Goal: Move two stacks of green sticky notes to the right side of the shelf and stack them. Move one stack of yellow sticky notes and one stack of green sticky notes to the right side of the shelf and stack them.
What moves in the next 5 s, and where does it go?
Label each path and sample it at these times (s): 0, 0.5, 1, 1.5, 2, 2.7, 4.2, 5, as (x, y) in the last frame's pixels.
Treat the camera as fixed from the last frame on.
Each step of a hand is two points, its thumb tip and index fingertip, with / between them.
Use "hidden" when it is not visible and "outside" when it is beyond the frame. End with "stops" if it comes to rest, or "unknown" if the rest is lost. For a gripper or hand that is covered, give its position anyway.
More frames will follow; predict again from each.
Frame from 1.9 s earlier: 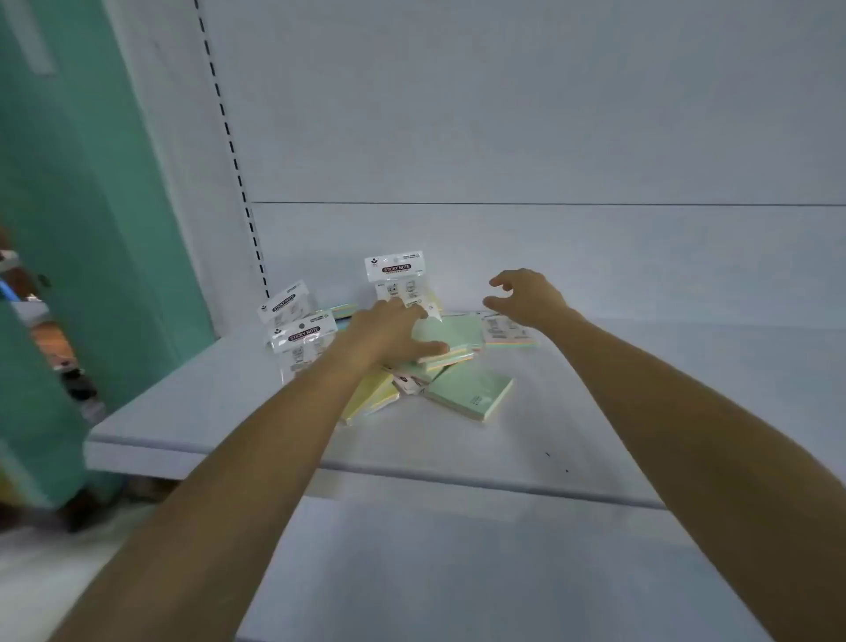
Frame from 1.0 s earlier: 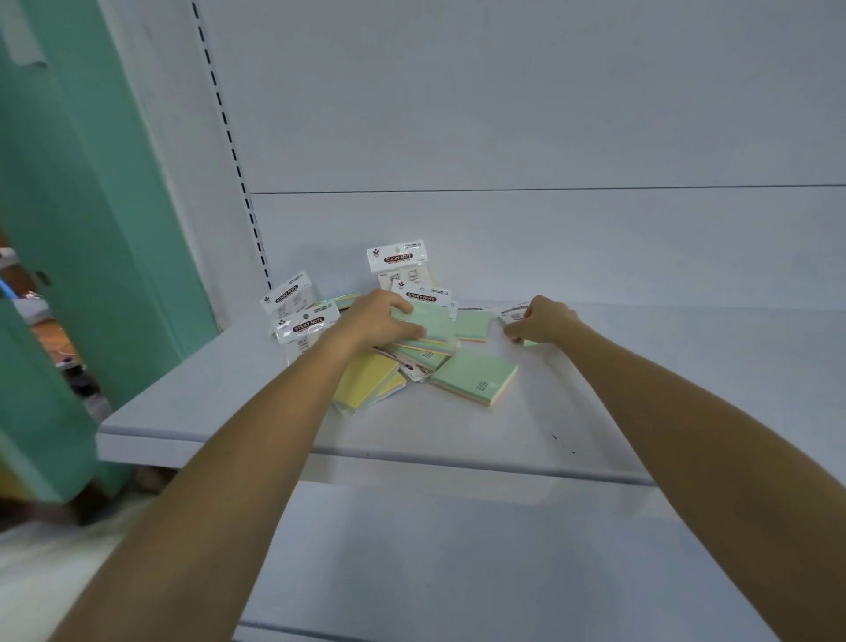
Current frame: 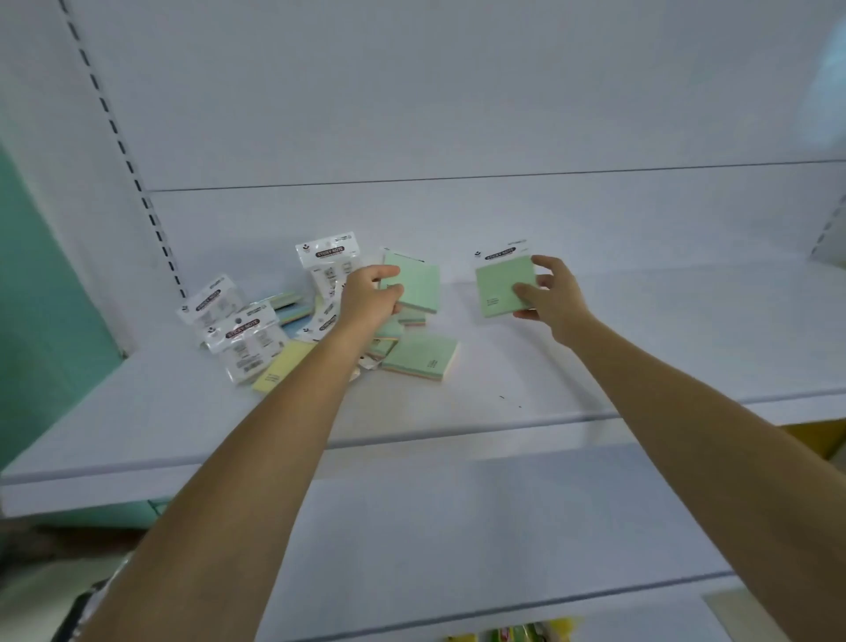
green sticky note pack: (414, 282) (632, 287) (743, 275) (808, 265) (831, 273) (812, 280) hidden hidden
green sticky note pack: (505, 282) (724, 292) outside outside outside (831, 265) hidden hidden
yellow sticky note pack: hidden (389, 276) (389, 276) (389, 276) (389, 276) (389, 276) (389, 276) (372, 275)
left hand: (396, 287)/(395, 269) (618, 288)/(598, 266) (736, 274)/(713, 254) (805, 270)/(772, 252) (825, 278)/(794, 267) (797, 288)/(756, 274) (407, 326)/(384, 313) (330, 278)/(323, 262)
right hand: (515, 286)/(528, 263) (747, 293)/(753, 270) outside outside outside (842, 271)/(837, 277) (485, 312)/(465, 293) (364, 280)/(366, 270)

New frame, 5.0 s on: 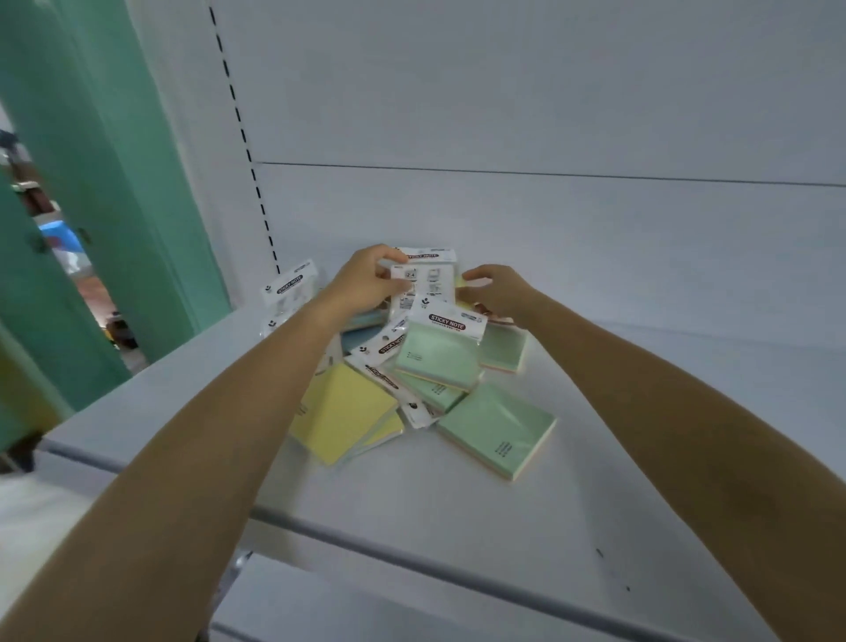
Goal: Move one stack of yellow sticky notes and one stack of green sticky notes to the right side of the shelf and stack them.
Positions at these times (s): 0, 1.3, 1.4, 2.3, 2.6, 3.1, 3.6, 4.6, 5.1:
green sticky note pack: (426, 277) (674, 309) (732, 308) (836, 360) outside outside outside outside outside
yellow sticky note pack: (464, 290) (752, 344) (799, 347) outside outside outside outside outside outside
left hand: (410, 287)/(408, 265) (684, 289)/(687, 276) (751, 306)/(734, 293) (804, 359)/(796, 317) outside outside outside outside outside
right hand: (453, 294)/(461, 281) (780, 349)/(792, 313) (825, 355)/(839, 318) outside outside outside outside outside outside

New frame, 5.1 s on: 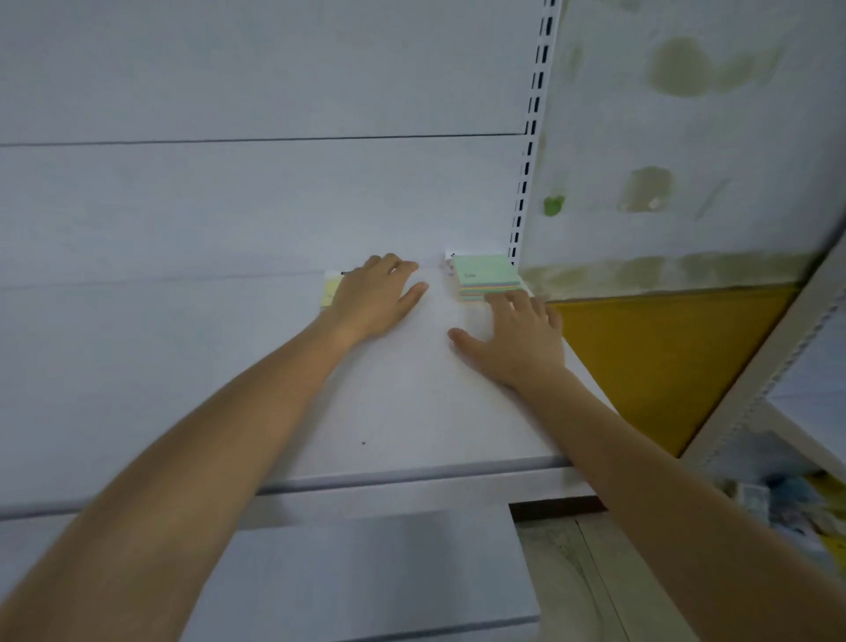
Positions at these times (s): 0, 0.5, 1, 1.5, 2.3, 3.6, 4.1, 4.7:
yellow sticky note pack: outside outside outside outside outside (269, 301) (348, 276) (357, 284)
green sticky note pack: outside outside outside outside outside (330, 349) (456, 289) (475, 248)
left hand: (421, 281)/(413, 259) (155, 294)/(150, 264) outside outside outside (220, 306)/(239, 266) (314, 280)/(321, 277) (326, 280)/(323, 260)
right hand: (452, 328)/(488, 300) (216, 349)/(230, 306) outside outside outside (376, 372)/(373, 327) (500, 316)/(492, 277) (513, 260)/(508, 235)

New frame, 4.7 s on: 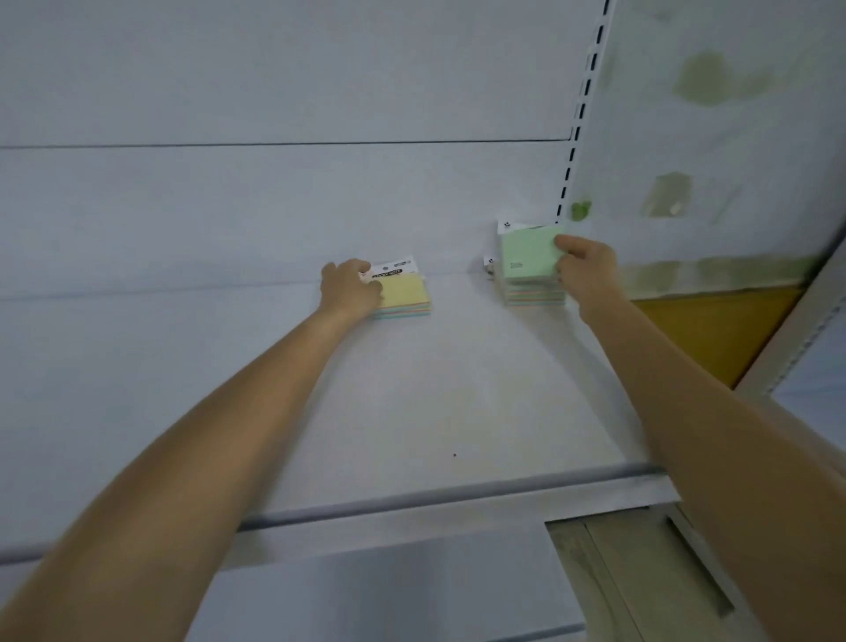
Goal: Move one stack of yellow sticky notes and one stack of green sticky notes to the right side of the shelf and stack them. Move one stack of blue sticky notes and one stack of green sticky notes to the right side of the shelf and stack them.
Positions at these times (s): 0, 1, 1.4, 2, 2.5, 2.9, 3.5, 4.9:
blue sticky note pack: hidden hidden hidden hidden outside outside outside (94, 311)
green sticky note pack: outside outside outside outside outside outside outside (202, 357)
left hand: (373, 286)/(366, 265) (477, 357)/(477, 323) (379, 347)/(385, 320) outside outside outside outside (63, 319)/(89, 274)
right hand: (564, 264)/(555, 239) (534, 267)/(541, 248) (407, 289)/(400, 258) outside outside outside outside (213, 386)/(230, 326)

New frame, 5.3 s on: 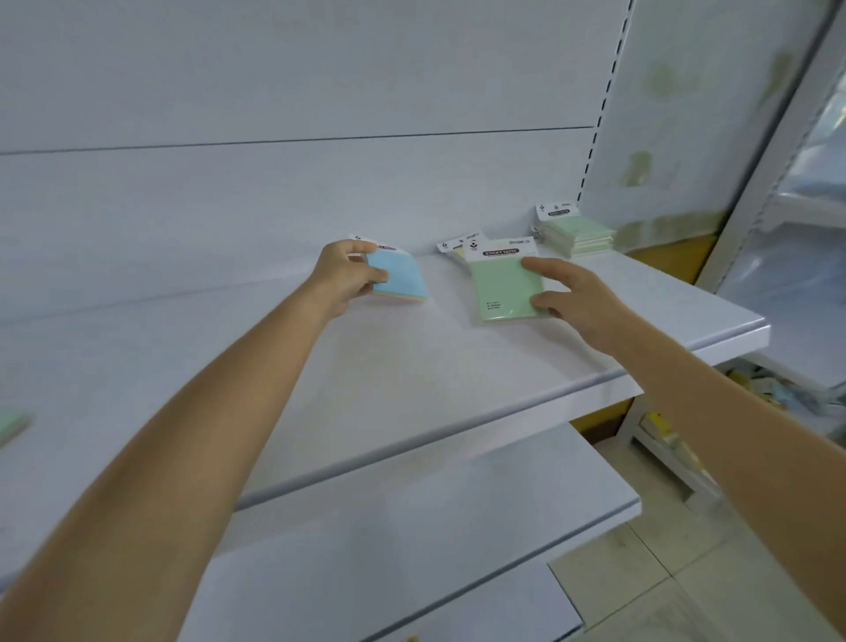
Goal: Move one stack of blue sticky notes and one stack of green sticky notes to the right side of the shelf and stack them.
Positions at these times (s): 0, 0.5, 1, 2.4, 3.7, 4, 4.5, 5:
green sticky note pack: (506, 285) (512, 233) (583, 188) (575, 222) stops
left hand: (387, 278)/(378, 251) (373, 282)/(363, 267) (559, 266)/(554, 253) (578, 284)/(564, 265) outside outside outside outside
right hand: (532, 300)/(520, 262) (532, 245)/(520, 214) (604, 202)/(598, 182) (581, 219)/(576, 201) outside outside outside outside

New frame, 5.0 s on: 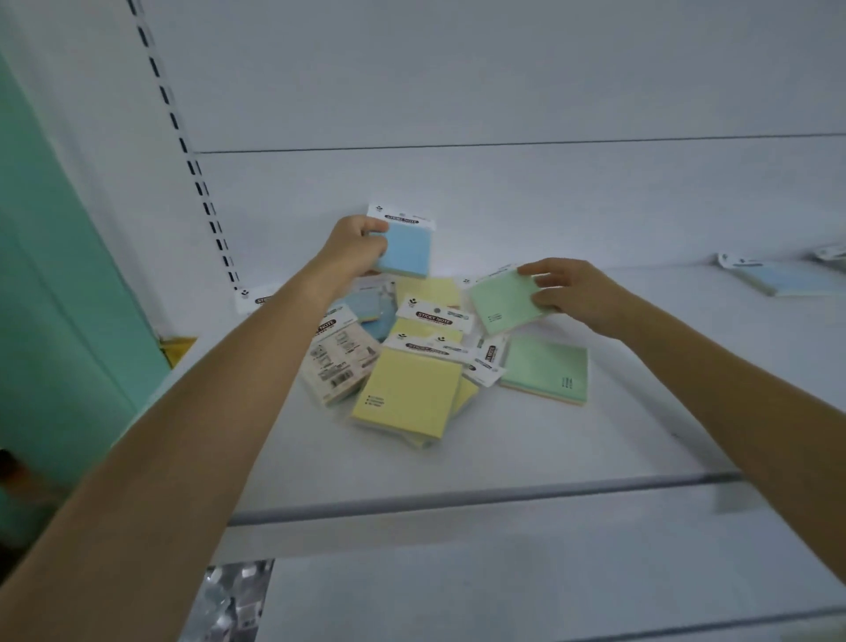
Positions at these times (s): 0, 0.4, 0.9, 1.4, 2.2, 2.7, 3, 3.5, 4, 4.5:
blue sticky note pack: (404, 245) (558, 259) outside (808, 268) (841, 269) (841, 271) (841, 271) (841, 271) (841, 271) hidden
green sticky note pack: (508, 300) (670, 303) outside outside outside outside outside outside outside outside
left hand: (378, 246)/(385, 225) (545, 263)/(540, 228) (826, 288)/(805, 254) (780, 271)/(758, 244) (819, 241)/(790, 229) outside outside outside outside outside/(822, 294)
right hand: (537, 300)/(517, 276) (718, 314)/(703, 284) outside outside outside outside outside outside outside outside/(822, 239)

